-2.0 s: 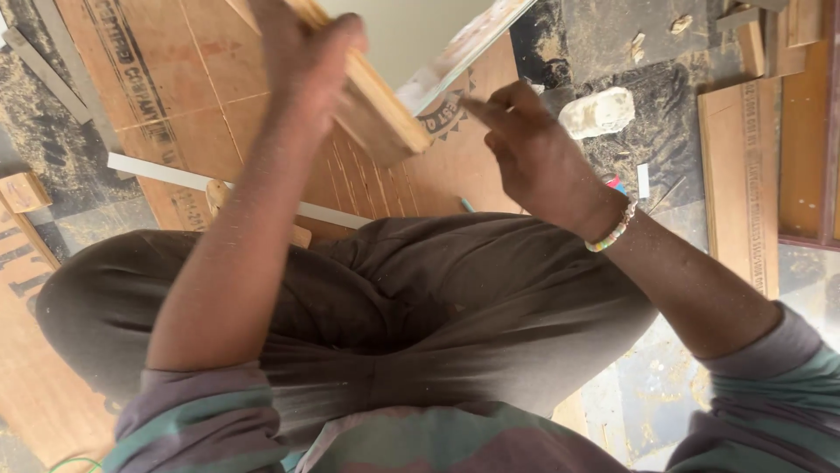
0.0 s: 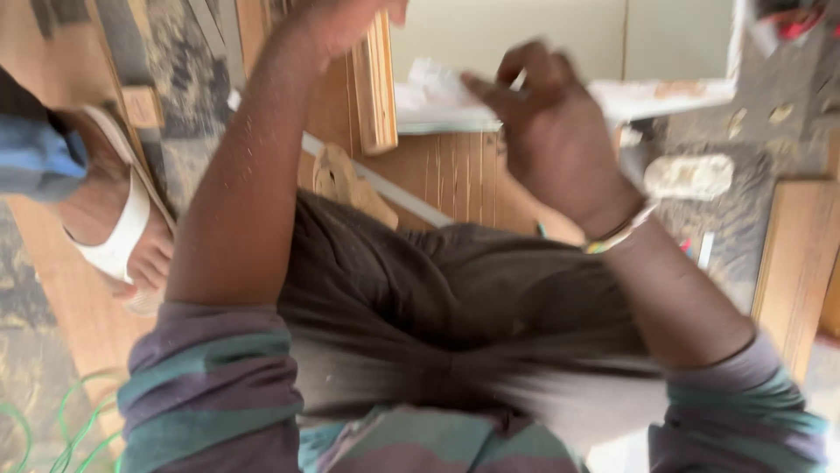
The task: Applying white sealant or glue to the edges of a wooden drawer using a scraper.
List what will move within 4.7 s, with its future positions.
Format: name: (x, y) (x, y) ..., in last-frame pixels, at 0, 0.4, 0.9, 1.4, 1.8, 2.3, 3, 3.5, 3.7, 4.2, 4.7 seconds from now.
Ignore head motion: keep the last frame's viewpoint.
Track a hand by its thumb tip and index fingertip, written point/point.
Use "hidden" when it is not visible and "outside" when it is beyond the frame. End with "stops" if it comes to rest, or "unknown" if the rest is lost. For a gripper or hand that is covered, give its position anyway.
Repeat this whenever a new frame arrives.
white wooden drawer: (538, 39) outside outside outside outside outside (554, 3) (558, 7) (563, 3) (557, 8) (550, 7)
flat metal scraper: (459, 87) (470, 97) (537, 109) (551, 108) (573, 111) (499, 118) (570, 147) (577, 99) (591, 102) (640, 112) (548, 134)
left hand: (406, 15)/outside (413, 9)/outside (423, 14)/outside (418, 14)/outside (423, 9)/outside (420, 5)/outside (416, 10)/outside (419, 4)/outside (418, 3)/outside (418, 6)/outside (414, 8)/outside
right hand: (520, 114)/(467, 81) (494, 157)/(478, 98) (545, 176)/(539, 98) (560, 165)/(555, 89) (580, 175)/(589, 113) (512, 179)/(519, 121) (550, 174)/(545, 139) (558, 157)/(567, 108) (569, 158)/(592, 107) (622, 154)/(632, 109) (536, 172)/(531, 130)

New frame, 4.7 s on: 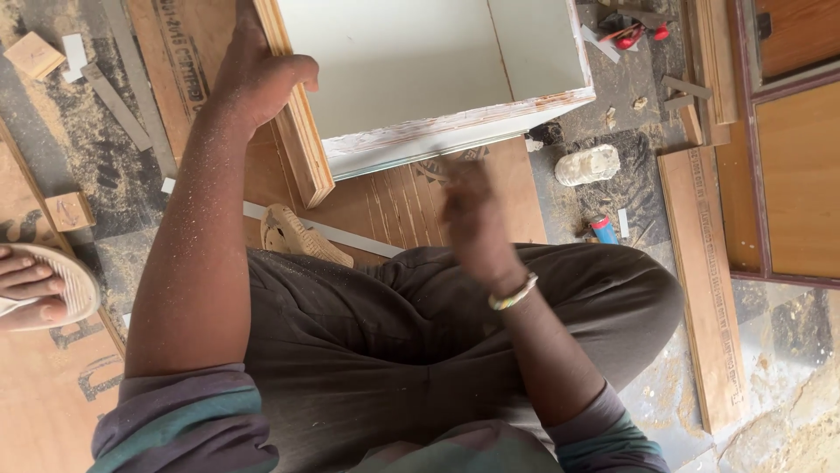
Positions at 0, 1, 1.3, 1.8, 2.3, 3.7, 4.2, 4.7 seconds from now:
white wooden drawer: (423, 63) (423, 54) (425, 54) (418, 55) (426, 55) (429, 77) (424, 73) (452, 82)
flat metal scraper: (453, 164) (506, 125) (583, 101) (548, 130) (518, 113) (554, 138) (574, 109) (429, 128)
left hand: (306, 86)/outside (315, 80)/outside (320, 79)/outside (320, 81)/outside (324, 81)/outside (313, 26)/(285, 18) (311, 25)/outside (308, 26)/(277, 0)
right hand: (453, 198)/(438, 165) (539, 159)/(521, 129) (571, 137)/(586, 101) (558, 154)/(540, 129) (539, 159)/(526, 115) (561, 152)/(547, 129) (585, 144)/(576, 113) (488, 132)/(442, 123)

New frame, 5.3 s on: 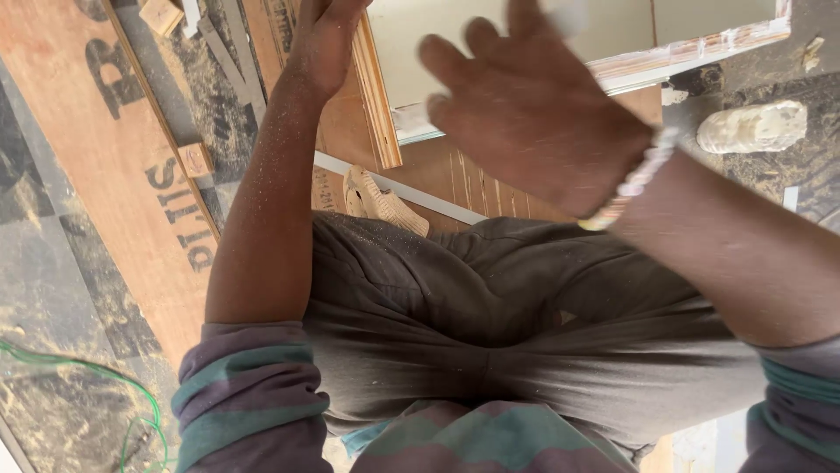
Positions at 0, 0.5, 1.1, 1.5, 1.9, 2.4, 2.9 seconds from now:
white wooden drawer: (577, 33) (549, 37) (517, 33) (514, 22) (495, 15) (496, 14) (489, 12)
flat metal scraper: (558, 20) (511, 112) (737, 83) (738, 68) (703, 70) outside hidden
left hand: outside outside outside outside outside outside (376, 0)/outside
right hand: (485, 117)/(493, 114) (499, 129)/(460, 111) (756, 131)/(738, 84) (763, 132)/(742, 69) (725, 130)/(715, 76) (837, 66)/(829, 19) outside/(796, 78)

